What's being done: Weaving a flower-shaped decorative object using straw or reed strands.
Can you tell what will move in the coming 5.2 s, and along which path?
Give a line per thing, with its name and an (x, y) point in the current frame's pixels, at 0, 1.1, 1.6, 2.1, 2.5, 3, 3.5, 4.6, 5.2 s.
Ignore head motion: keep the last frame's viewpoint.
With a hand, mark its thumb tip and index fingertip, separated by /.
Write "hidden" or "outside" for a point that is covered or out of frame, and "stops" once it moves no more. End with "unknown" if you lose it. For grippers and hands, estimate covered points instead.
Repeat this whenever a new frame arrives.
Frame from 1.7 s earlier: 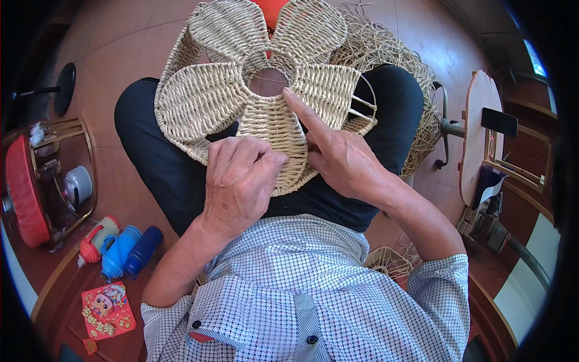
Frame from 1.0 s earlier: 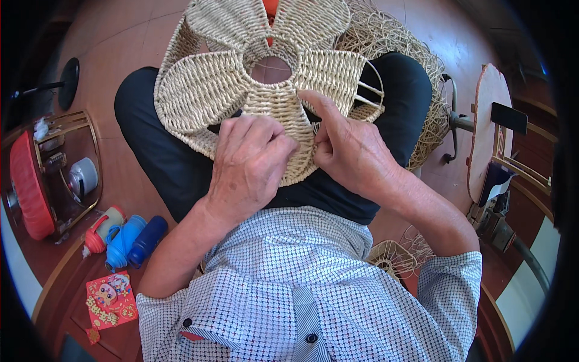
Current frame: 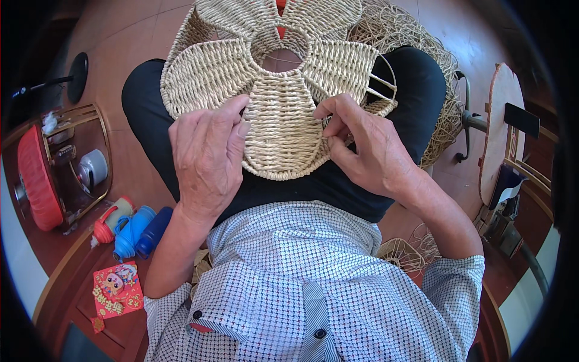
woven flower-shaped straw basket: (278, 71) (277, 72) (276, 69) (277, 67) (292, 57) (319, 35) (328, 12) outside outside
orange-handled scissors: hidden hidden hidden hidden hidden (228, 142) (229, 143) (223, 7) (235, 6)
left hand: (243, 128)/(246, 100) (252, 143)/(258, 136) (215, 142)/(226, 126) (189, 155)/(198, 147) (153, 170)/(161, 166) (237, 169)/(234, 167) (231, 156)/(226, 155) (213, 18)/(198, 18) (222, 16)/(206, 17)
right hand: (336, 142)/(326, 114) (310, 145)/(305, 132) (347, 118)/(338, 98) (354, 46)/(356, 32) (344, 46)/(360, 58) (391, 28)/(387, 36) (403, 19)/(394, 22) (361, 4)/outside (359, 10)/outside

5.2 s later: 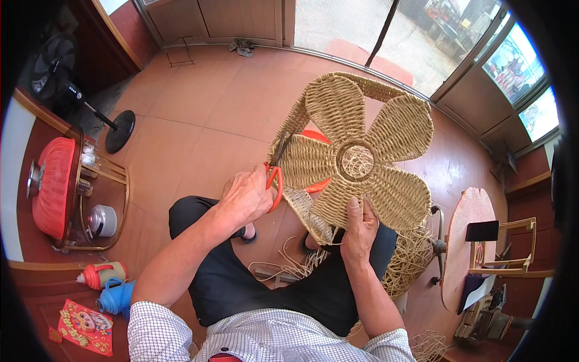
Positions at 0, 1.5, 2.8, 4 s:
woven flower-shaped straw basket: (351, 158) (348, 165) (344, 172) (343, 170)
orange-handled scissors: (275, 172) (251, 182) (253, 229) (253, 232)
left hand: (269, 186)/(257, 179) (246, 196)/(240, 184) (240, 244)/(226, 241) (243, 241)/(238, 237)

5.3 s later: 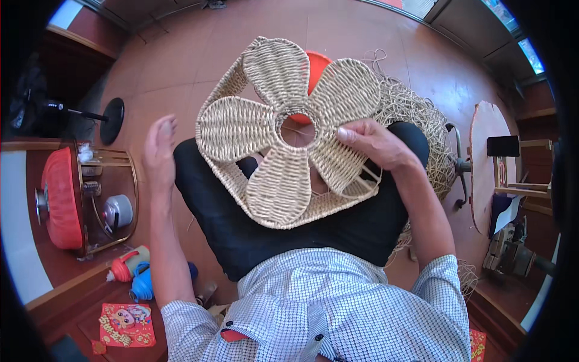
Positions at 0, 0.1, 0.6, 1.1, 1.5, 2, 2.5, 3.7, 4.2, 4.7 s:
woven flower-shaped straw basket: (291, 134) (297, 141) (303, 147) (299, 150) (301, 149) (303, 148) (303, 149) (296, 148) (295, 142) (315, 146)
left hand: (166, 128)/(174, 126) (201, 110)/(206, 110) (216, 136)/(214, 137) (269, 189)/(264, 180) (276, 195)/(273, 190) (285, 203)/(278, 200) (289, 199)/(275, 199) (259, 190)/(255, 189) (240, 178)/(237, 177) (278, 169)/(274, 170)
right hand: (337, 131)/(329, 147) (338, 130)/(335, 146) (330, 139)/(331, 147) (337, 193)/(335, 176) (331, 192)/(330, 157) (329, 200)/(319, 167) (327, 199)/(320, 162) (407, 190)/(407, 183) (400, 187)/(401, 178) (415, 186)/(414, 182)

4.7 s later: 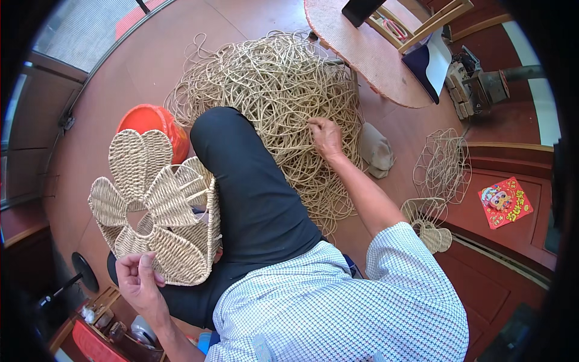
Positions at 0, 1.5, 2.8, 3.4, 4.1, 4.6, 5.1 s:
long straw strand: (309, 125) (185, 257) (176, 261) (176, 270) (138, 280) (127, 290) (170, 296)
left hand: (141, 256)/(143, 256) (82, 328)/(88, 325) (107, 306)/(116, 311) (112, 312)/(118, 314) (107, 311)/(112, 313) (106, 320)/(110, 321) (112, 332)/(115, 330)
right hand: (312, 124)/(309, 120) (231, 242)/(246, 231) (222, 245)/(216, 238) (218, 253)/(203, 246) (218, 212)/(207, 210) (198, 205)/(201, 201) (241, 227)/(238, 226)

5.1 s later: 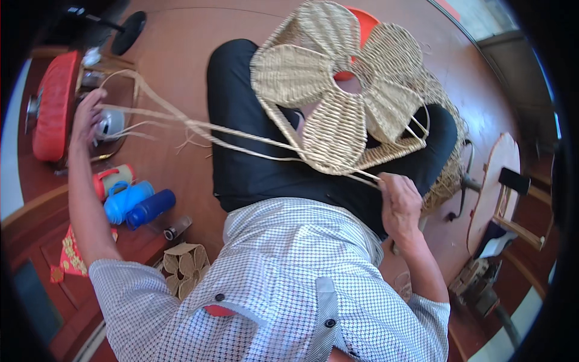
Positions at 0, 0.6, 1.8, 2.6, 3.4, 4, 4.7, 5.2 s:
orange-handled scissors: hidden hidden hidden hidden hidden (239, 148) (256, 142) (228, 151)
long straw strand: (235, 138) (242, 153) (242, 76) (232, 87) (216, 92) (231, 96) (267, 100) (223, 102)
left hand: (99, 92)/(103, 93) (68, 110)/(69, 109) (90, 78)/(92, 92) (57, 146)/(65, 149) (219, 116)/(214, 108) (197, 129)/(200, 128) (262, 145)/(258, 143) (265, 161)/(262, 161)
right hand: (382, 181)/(381, 178) (387, 192)/(390, 187) (481, 165)/(484, 155) (519, 129)/(519, 121) (237, 115)/(217, 66) (294, 79)/(285, 76) (351, 59)/(337, 55) (287, 65)/(289, 72)

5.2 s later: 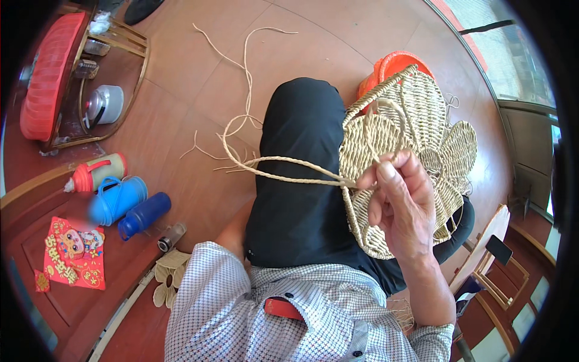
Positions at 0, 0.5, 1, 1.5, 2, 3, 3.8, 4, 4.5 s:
orange-handled scissors: (245, 174) (205, 195) (294, 268) (305, 280) (250, 302) hidden hidden hidden hidden
long straw strand: (294, 170) (285, 170) (302, 154) (303, 170) (290, 159) (366, 212) (348, 153) (343, 153) (332, 227)
left hand: (272, 180)/(269, 179) (223, 182)/(223, 194) (316, 299)/(335, 279) (318, 295)/(335, 271) (273, 281)/(281, 279) (259, 189)/(263, 192) (135, 106)/(147, 113) (88, 93)/(97, 96) (151, 82)/(151, 76)
right hand: (389, 163)/(383, 165) (356, 151)/(352, 153) (334, 170)/(330, 168) (330, 188)/(326, 184) (322, 169)/(316, 166) (457, 206)/(432, 179) (495, 194)/(493, 180) (490, 207)/(489, 198) (478, 224)/(474, 217)

